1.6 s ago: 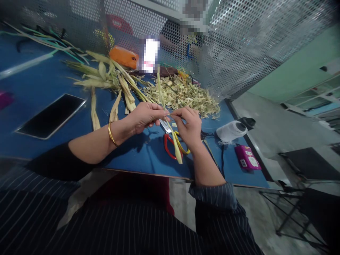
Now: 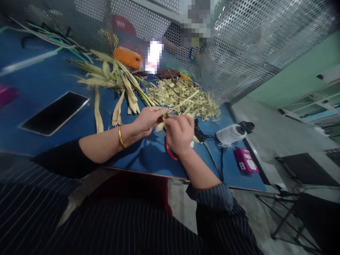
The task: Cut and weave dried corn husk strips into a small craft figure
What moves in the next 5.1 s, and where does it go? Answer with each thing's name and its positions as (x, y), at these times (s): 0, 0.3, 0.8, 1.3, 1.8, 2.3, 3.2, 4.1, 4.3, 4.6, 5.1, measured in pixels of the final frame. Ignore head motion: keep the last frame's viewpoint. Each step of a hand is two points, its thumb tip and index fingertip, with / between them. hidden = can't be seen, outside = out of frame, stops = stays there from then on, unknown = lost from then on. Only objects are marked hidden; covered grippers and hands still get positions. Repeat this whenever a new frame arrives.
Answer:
woven corn husk strips: (164, 114) (168, 116) (170, 115) (170, 114) (172, 116) (164, 114) (166, 113) (169, 121) (172, 128) (176, 138) (177, 135)
left hand: (169, 112)/(171, 113) (173, 114)/(175, 117) (173, 113)/(170, 115) (171, 119)/(171, 119) (175, 122)/(174, 124) (170, 112)/(166, 113) (167, 116)/(164, 111) (169, 127)/(171, 129) (170, 131)/(172, 135) (173, 140)/(173, 145) (179, 139)/(173, 143)
right hand: (167, 123)/(163, 122) (176, 115)/(178, 120) (175, 114)/(176, 119) (172, 119)/(170, 120) (176, 115)/(178, 121) (166, 120)/(166, 125) (177, 119)/(176, 129) (172, 117)/(174, 122) (172, 118)/(173, 124) (184, 107)/(181, 115) (188, 108)/(182, 111)

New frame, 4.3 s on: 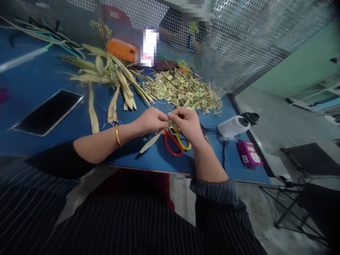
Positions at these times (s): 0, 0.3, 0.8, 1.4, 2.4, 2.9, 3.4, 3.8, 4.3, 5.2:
woven corn husk strips: (170, 123) (174, 133) (174, 131) (173, 114) (163, 109) (162, 112) (162, 106) (164, 109) (168, 114) (168, 122)
left hand: (168, 126)/(170, 130) (171, 136)/(171, 140) (176, 134)/(170, 139) (173, 118)/(171, 123) (169, 110)/(164, 114) (169, 108)/(167, 112) (166, 103)/(166, 108) (168, 108)/(165, 108) (173, 110)/(168, 114) (173, 125)/(168, 132)
right hand: (169, 113)/(171, 119) (181, 100)/(178, 109) (185, 101)/(179, 105) (177, 103)/(176, 110) (158, 122)/(154, 117) (162, 123)/(157, 121) (162, 120)/(161, 112) (166, 114)/(169, 122) (176, 106)/(172, 110) (165, 112)/(166, 115)

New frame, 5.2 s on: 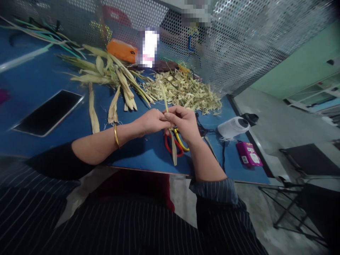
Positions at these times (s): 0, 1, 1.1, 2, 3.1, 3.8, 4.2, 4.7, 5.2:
woven corn husk strips: (169, 123) (164, 107) (166, 107) (165, 107) (169, 117) (172, 125) (168, 104) (168, 107) (164, 104)
left hand: (174, 125)/(169, 133) (170, 104)/(170, 105) (169, 106)/(171, 107) (170, 107)/(168, 107) (173, 117)/(166, 123) (177, 126)/(171, 134) (172, 106)/(172, 101) (172, 109)/(170, 103) (168, 106)/(168, 102)
right hand: (166, 113)/(167, 116) (161, 114)/(161, 120) (160, 114)/(160, 122) (168, 112)/(168, 119) (182, 102)/(178, 115) (178, 107)/(176, 112) (162, 115)/(167, 124) (166, 116)/(168, 127) (172, 112)/(174, 114)

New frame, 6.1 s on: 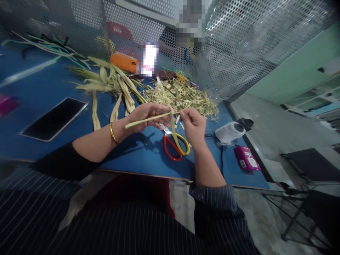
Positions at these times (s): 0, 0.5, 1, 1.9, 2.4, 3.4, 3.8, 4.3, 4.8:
woven corn husk strips: (171, 113) (166, 117) (164, 117) (168, 129) (164, 115) (165, 118) (158, 115) (169, 119) (161, 113)
left hand: (170, 111)/(174, 114) (169, 116)/(166, 119) (170, 116)/(167, 119) (172, 126)/(169, 132) unknown
right hand: (181, 112)/(178, 117) (188, 109)/(188, 114) (187, 105)/(184, 112) (173, 115)/(172, 119) (168, 123)/(165, 122) (170, 116)/(172, 121) (166, 124)/(159, 121) (173, 115)/(178, 124) (169, 120)/(169, 121)

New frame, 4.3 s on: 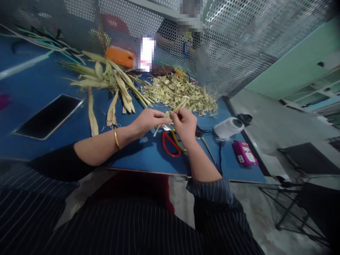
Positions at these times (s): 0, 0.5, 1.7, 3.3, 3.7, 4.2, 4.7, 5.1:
woven corn husk strips: (167, 115) (159, 110) (162, 110) (171, 123) (172, 126) (173, 134) (162, 117) (161, 115)
left hand: (171, 121)/(166, 126) (164, 111)/(163, 111) (164, 114)/(161, 110) (171, 125)/(169, 123) (172, 132)/(172, 131) (176, 142)/(174, 144) (170, 118)/(167, 120) (167, 117)/(163, 118)
right hand: (171, 112)/(176, 120) (167, 116)/(167, 117) (170, 113)/(167, 122) (175, 111)/(171, 118) (168, 115)/(171, 119) (177, 108)/(180, 113) (192, 105)/(189, 104) (158, 125)/(155, 125)

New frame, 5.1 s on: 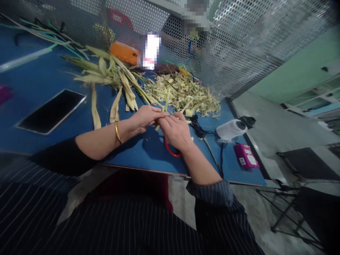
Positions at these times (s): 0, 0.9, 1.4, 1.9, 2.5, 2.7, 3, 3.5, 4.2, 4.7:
woven corn husk strips: (164, 114) (164, 109) (165, 113) (166, 124) (169, 120) (167, 119) (169, 127) (171, 118) (166, 108) (169, 120)
left hand: (171, 116)/(166, 117) (169, 109)/(166, 110) (172, 114)/(167, 115) (175, 121)/(173, 125) (176, 118)/(171, 124) (173, 117)/(170, 124) (176, 131)/(169, 138) (176, 117)/(173, 124) (173, 110)/(168, 109) (177, 117)/(173, 121)
right hand: (161, 124)/(157, 124) (171, 116)/(172, 110) (175, 113)/(174, 120) (173, 115)/(176, 122) (178, 110)/(180, 120) (188, 104)/(185, 120) (169, 116)/(171, 121) (191, 107)/(185, 112) (167, 114)/(166, 125) (181, 106)/(179, 113)

